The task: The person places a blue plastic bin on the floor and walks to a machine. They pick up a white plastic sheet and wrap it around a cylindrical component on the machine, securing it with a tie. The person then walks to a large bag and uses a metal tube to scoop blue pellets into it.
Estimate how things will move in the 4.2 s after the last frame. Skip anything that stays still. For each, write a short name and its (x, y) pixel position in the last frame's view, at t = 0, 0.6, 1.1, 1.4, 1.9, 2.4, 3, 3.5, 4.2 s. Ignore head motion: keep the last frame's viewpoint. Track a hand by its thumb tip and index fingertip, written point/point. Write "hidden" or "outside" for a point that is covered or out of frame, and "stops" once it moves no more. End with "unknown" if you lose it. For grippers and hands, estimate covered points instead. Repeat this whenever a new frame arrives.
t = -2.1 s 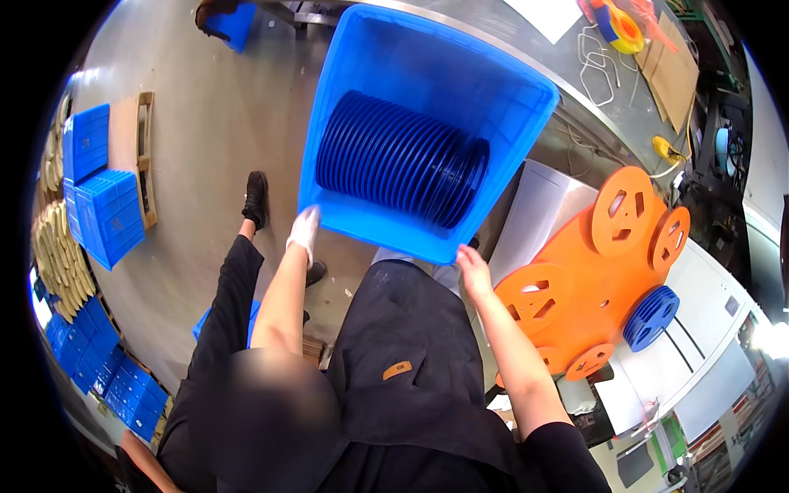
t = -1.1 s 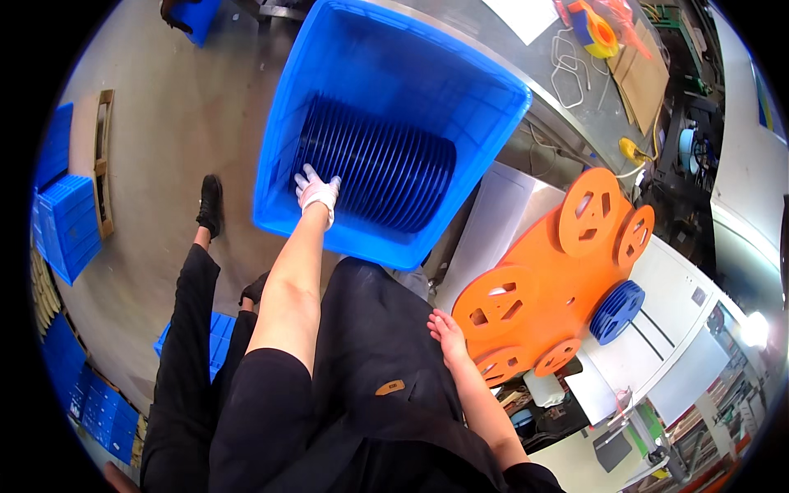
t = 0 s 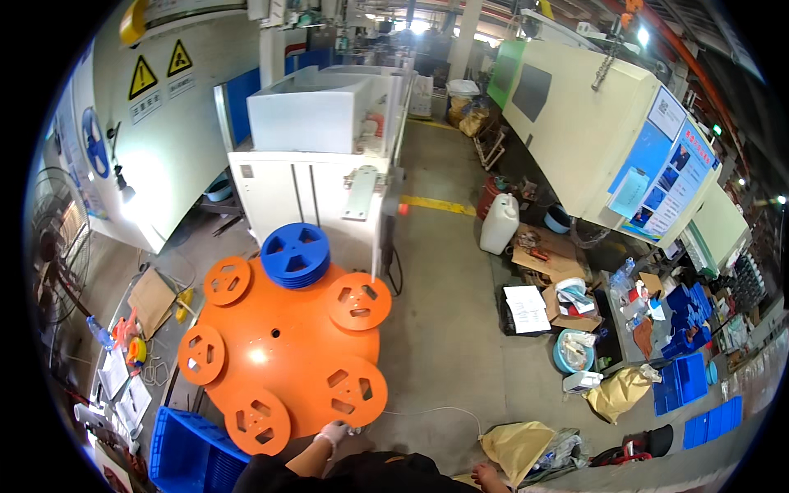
white and grey work glove: (334, 434) (450, 288) (456, 182) (441, 150) (430, 125) (421, 74) (396, 77) stops
left hand: (349, 424)/(350, 425) (472, 289)/(471, 288) (472, 175)/(469, 179) (449, 141)/(451, 145) (439, 114)/(436, 114) (420, 96)/(418, 100) (413, 75)/(409, 74) (378, 57)/(376, 53) (370, 57)/(369, 54)
right hand: (475, 463)/(473, 466) (492, 367)/(489, 367) (503, 284)/(502, 287) (459, 162)/(454, 165) (430, 119)/(430, 121) (411, 75)/(412, 77) (377, 90)/(376, 89) (372, 59)/(371, 58) (372, 62)/(372, 61)

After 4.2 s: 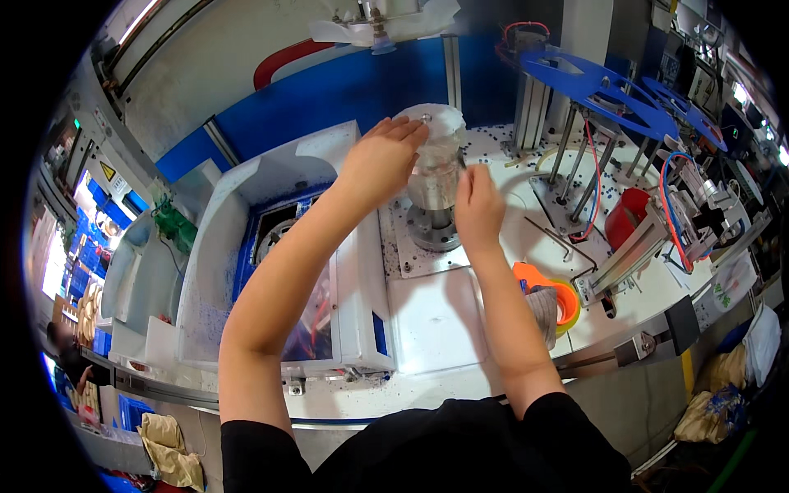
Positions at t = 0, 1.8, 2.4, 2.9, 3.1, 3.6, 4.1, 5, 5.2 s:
small knife with pale handle: (462, 161) (456, 172) (451, 170) (449, 154) (455, 172) (452, 151) (469, 171) (470, 146) (477, 167)
left hand: (412, 151)/(426, 127) (428, 160)/(439, 153) (416, 157)/(437, 146) (419, 159)/(434, 150) (424, 156)/(436, 149) (424, 154)/(433, 147) (429, 166)/(438, 158) (432, 163)/(441, 155) (426, 191)/(435, 185)
right hand: (459, 174)/(465, 172) (458, 175)/(463, 174) (451, 176)/(456, 174) (453, 168)/(459, 165) (455, 176)/(461, 174) (455, 166)/(462, 164) (457, 169)/(467, 163) (462, 152)/(473, 150) (466, 169)/(481, 162)

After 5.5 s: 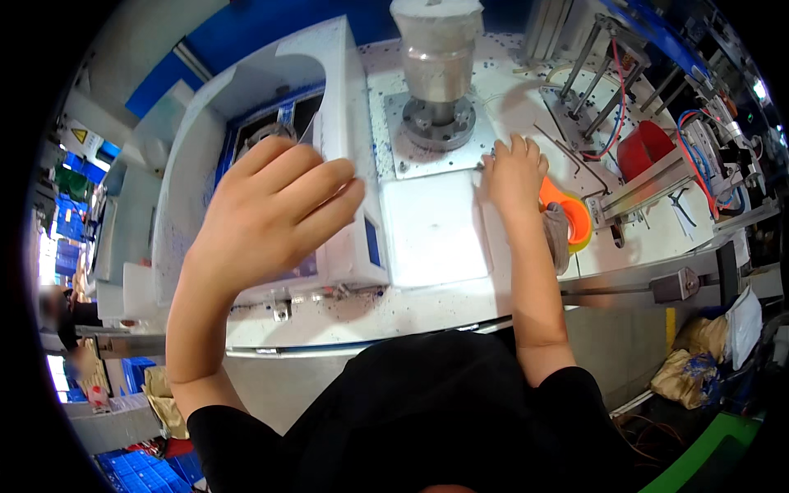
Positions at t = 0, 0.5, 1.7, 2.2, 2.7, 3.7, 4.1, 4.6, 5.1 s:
small knife with pale handle: (484, 115) (482, 196) stops
white plastic sheet: (432, 229) (432, 229) (444, 226) (421, 258) (512, 250) (563, 485) outside outside outside
left hand: (331, 211)/(347, 186) (246, 322)/(237, 301) (328, 475)/(330, 471) (443, 295)/(434, 274) (462, 270)/(454, 250) (443, 485)/(433, 488) unknown
right hand: (487, 153)/(500, 141) (445, 267)/(449, 255) (454, 195)/(455, 195) (457, 220)/(449, 218) (542, 251)/(520, 237) (587, 461)/(629, 427) unknown

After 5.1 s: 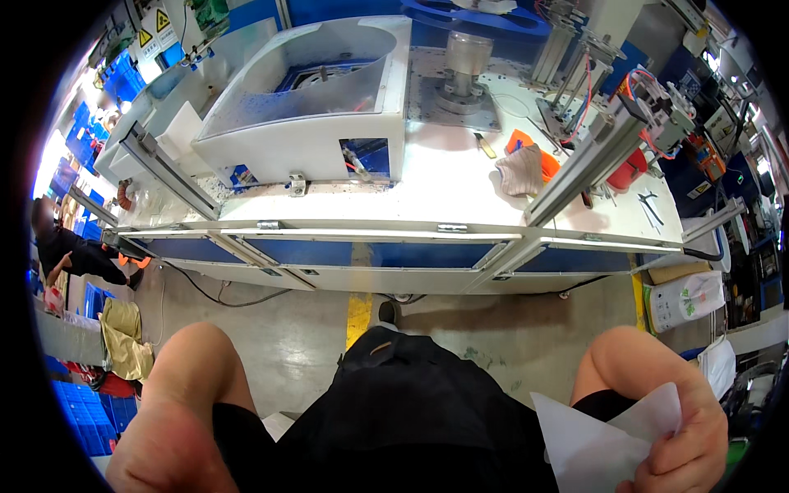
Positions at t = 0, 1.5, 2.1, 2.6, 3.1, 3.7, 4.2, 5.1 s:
white plastic sheet: (602, 441) (475, 41) (491, 38) outside outside (545, 31) outside (471, 12)
worn white plastic cover: (470, 39) (470, 39) (470, 39) (467, 16) (461, 13) (467, 99) (437, 130) (437, 130)

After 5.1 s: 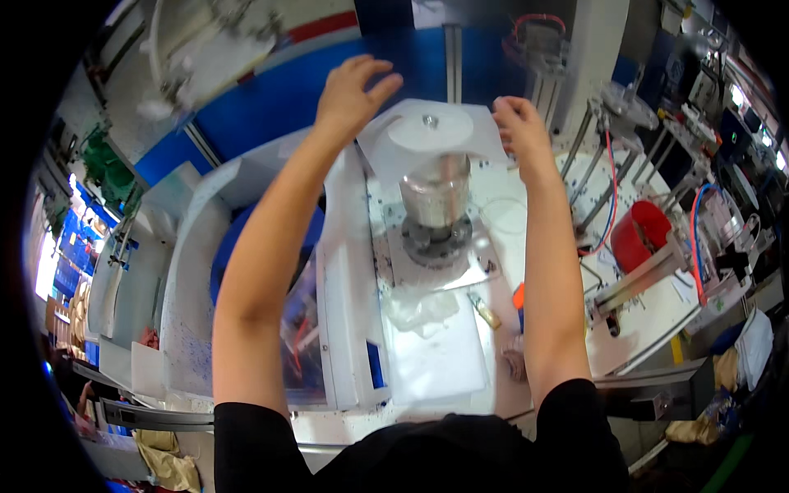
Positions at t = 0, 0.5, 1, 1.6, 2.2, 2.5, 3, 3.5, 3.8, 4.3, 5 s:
white zip tie loop: (503, 216) (498, 207) (509, 133) (510, 116) (443, 97) (428, 92) (433, 133) (433, 138) (438, 139) (437, 151) (437, 151)
left hand: (393, 86)/(386, 71) (395, 113)/(419, 102) (417, 129)/(426, 109) (388, 102)/(412, 100) (420, 70)/(423, 76) (398, 81)/(391, 80) (397, 111)/(395, 107) (398, 113)/(402, 113) (402, 114)/(403, 114) (417, 125)/(419, 105) (418, 116)/(414, 94)
right hand: (491, 106)/(496, 108) (512, 214)/(510, 209) (526, 193)/(529, 191) (521, 189)/(527, 187) (488, 74)/(479, 63) (475, 77)/(460, 68) (463, 98)/(453, 97) (462, 100)/(455, 99) (466, 105)/(464, 106) (469, 136)/(459, 115) (492, 127)/(482, 104)

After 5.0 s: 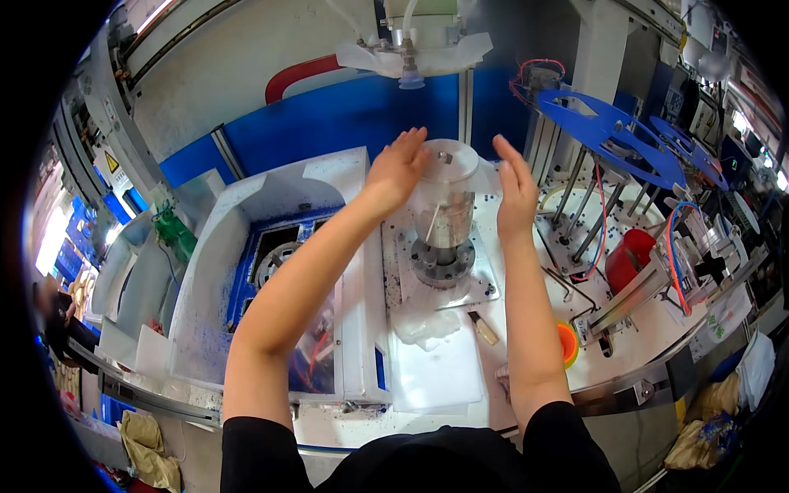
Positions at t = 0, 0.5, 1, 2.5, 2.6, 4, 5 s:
white and grey work glove: (504, 378) (504, 378) hidden (463, 409) (476, 399) (517, 409) (517, 409)
orange and blue tape dispenser: (566, 343) (566, 343) (566, 343) (517, 470) (516, 475) outside (505, 484)
left hand: (428, 153)/(426, 134) (441, 137)/(444, 142) (425, 162)/(427, 126) (441, 390)/(436, 379) (454, 382)/(447, 367) outside (332, 473)/(331, 473)
right hand: (490, 164)/(483, 144) (483, 139)/(461, 146) (458, 181)/(494, 150) (552, 477)/(539, 451) (552, 477)/(531, 458) outside outside/(515, 480)

